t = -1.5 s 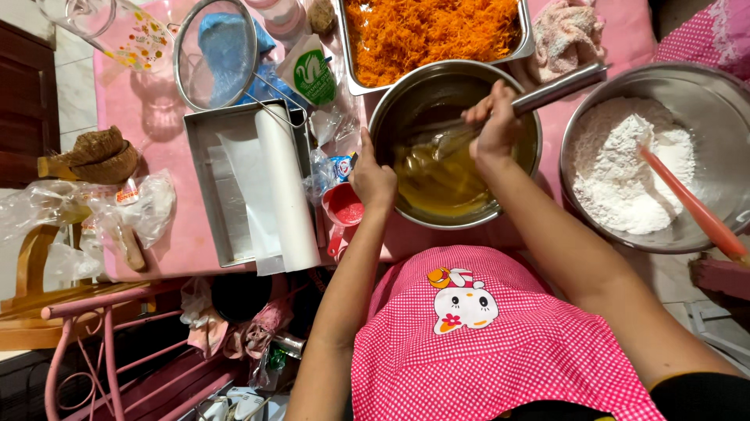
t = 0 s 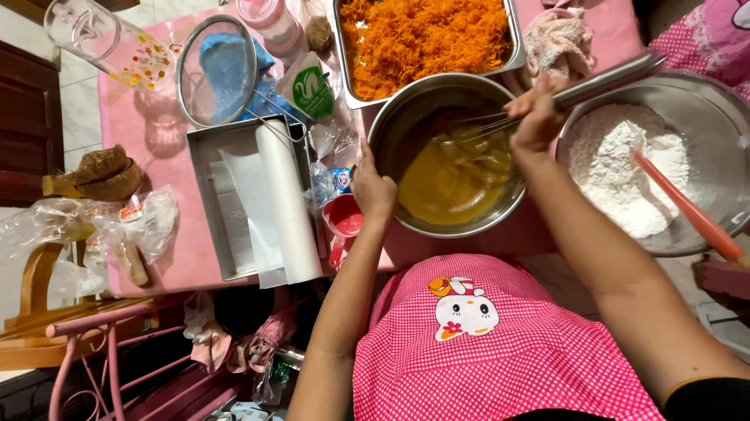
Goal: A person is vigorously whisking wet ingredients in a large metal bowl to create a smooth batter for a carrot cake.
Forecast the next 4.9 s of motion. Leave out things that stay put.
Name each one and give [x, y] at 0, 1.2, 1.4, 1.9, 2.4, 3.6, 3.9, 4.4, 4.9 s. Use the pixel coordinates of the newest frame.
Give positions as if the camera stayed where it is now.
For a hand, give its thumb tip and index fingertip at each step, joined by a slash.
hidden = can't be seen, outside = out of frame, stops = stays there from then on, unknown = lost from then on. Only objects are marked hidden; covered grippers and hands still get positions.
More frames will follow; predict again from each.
large metal balloon whisk: [545, 103] [567, 104] [513, 107] [564, 107] [509, 141] [600, 105] [530, 107] [523, 138] [508, 118]
right hand: [547, 75]/[538, 93] [575, 73]/[565, 92] [517, 79]/[509, 88] [550, 89]/[556, 102] [494, 118]/[496, 137] [614, 66]/[610, 93] [539, 78]/[528, 95] [506, 118]/[509, 128] [507, 90]/[498, 116]

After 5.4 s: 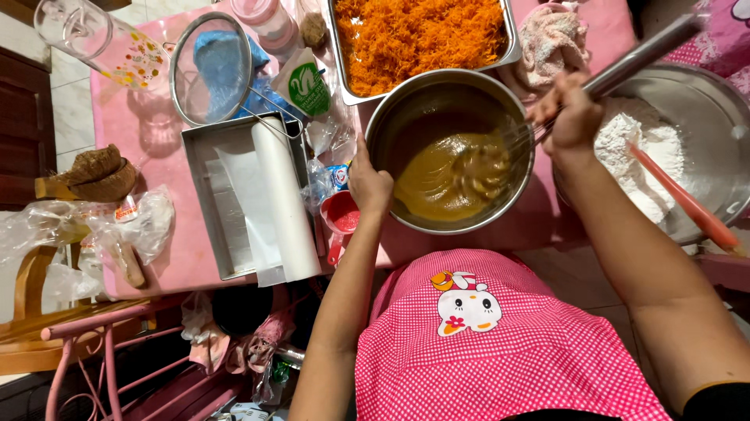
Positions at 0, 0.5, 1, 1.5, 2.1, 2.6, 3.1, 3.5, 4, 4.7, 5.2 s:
large metal balloon whisk: [570, 103] [555, 86] [504, 134] [512, 93] [581, 102] [550, 86] [518, 146] [536, 100] [530, 133] [513, 101] [540, 120]
right hand: [562, 79]/[564, 96] [561, 51]/[553, 69] [487, 114]/[490, 126] [514, 66]/[508, 83] [575, 76]/[577, 96] [556, 52]/[546, 74] [501, 131]/[507, 145] [540, 73]/[534, 83] [514, 116]/[516, 121] [513, 72]/[508, 88] [532, 90]/[534, 105]

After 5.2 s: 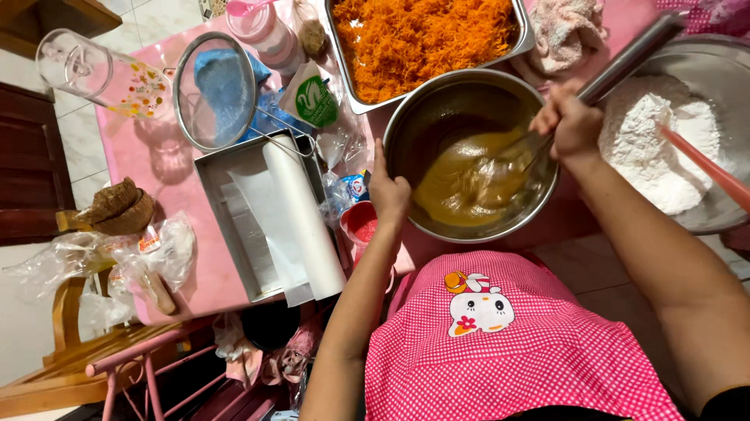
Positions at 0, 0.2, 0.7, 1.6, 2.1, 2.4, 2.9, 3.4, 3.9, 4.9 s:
large metal balloon whisk: [565, 115] [556, 104] [588, 120] [515, 134] [579, 94] [511, 126] [574, 148] [649, 116] [557, 110] [516, 128]
right hand: [554, 85]/[557, 100] [555, 83]/[543, 103] [569, 99]/[580, 102] [496, 113]/[501, 131] [574, 59]/[574, 76] [502, 99]/[499, 119] [567, 125]/[569, 139] [681, 76]/[676, 101] [559, 84]/[556, 106] [506, 98]/[503, 121]

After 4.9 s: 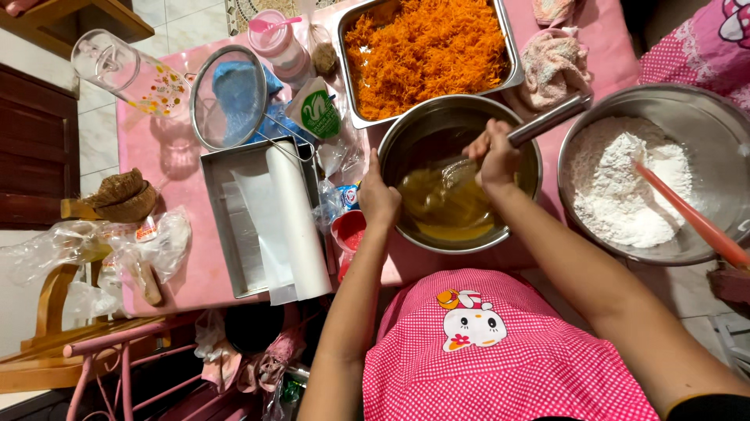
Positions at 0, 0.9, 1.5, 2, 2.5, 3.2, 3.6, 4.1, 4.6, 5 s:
large metal balloon whisk: [499, 145] [498, 153] [549, 128] [521, 161] [613, 120] [492, 143] [557, 115] [509, 157] [528, 127] [539, 140]
right hand: [491, 117]/[488, 138] [482, 132]/[486, 149] [555, 97]/[550, 113] [504, 145]/[509, 157] [632, 79]/[624, 106] [482, 115]/[481, 140] [551, 91]/[549, 104] [497, 136]/[500, 148] [529, 99]/[520, 116] [519, 117]/[526, 129]

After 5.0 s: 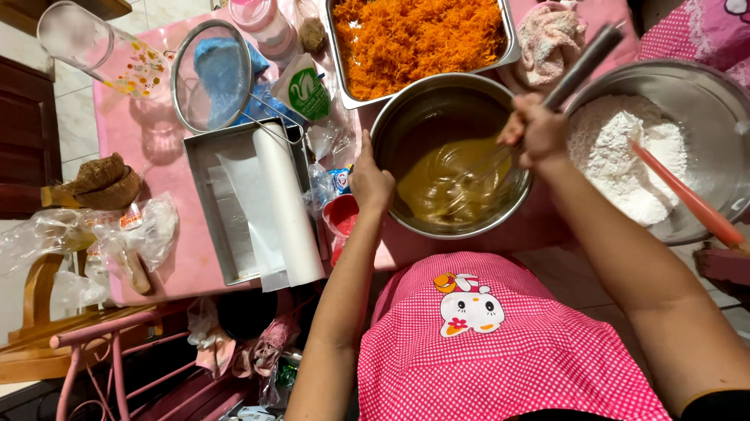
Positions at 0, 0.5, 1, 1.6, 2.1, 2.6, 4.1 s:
large metal balloon whisk: [536, 122] [588, 79] [485, 125] [509, 115] [535, 128] [505, 116] [546, 105]
right hand: [515, 97]/[523, 111] [599, 37]/[590, 62] [466, 104]/[472, 122] [514, 85]/[505, 109] [518, 109]/[522, 122] [502, 91]/[495, 107] [560, 72]/[549, 98]

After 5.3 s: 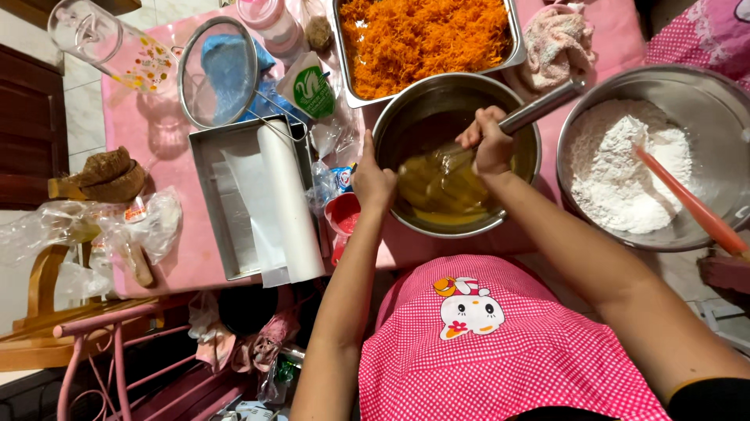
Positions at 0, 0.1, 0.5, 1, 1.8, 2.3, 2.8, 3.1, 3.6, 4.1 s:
large metal balloon whisk: [492, 132] [500, 138] [553, 101] [520, 137] [492, 122] [550, 103] [541, 133] [605, 97] [497, 107] [565, 90]
right hand: [479, 108]/[479, 124] [479, 117]/[481, 132] [543, 73]/[543, 94] [504, 119]/[509, 133] [475, 99]/[479, 121] [554, 71]/[551, 85] [535, 102]/[539, 126] [643, 44]/[626, 74] [498, 76]/[490, 97] [555, 60]/[555, 83]

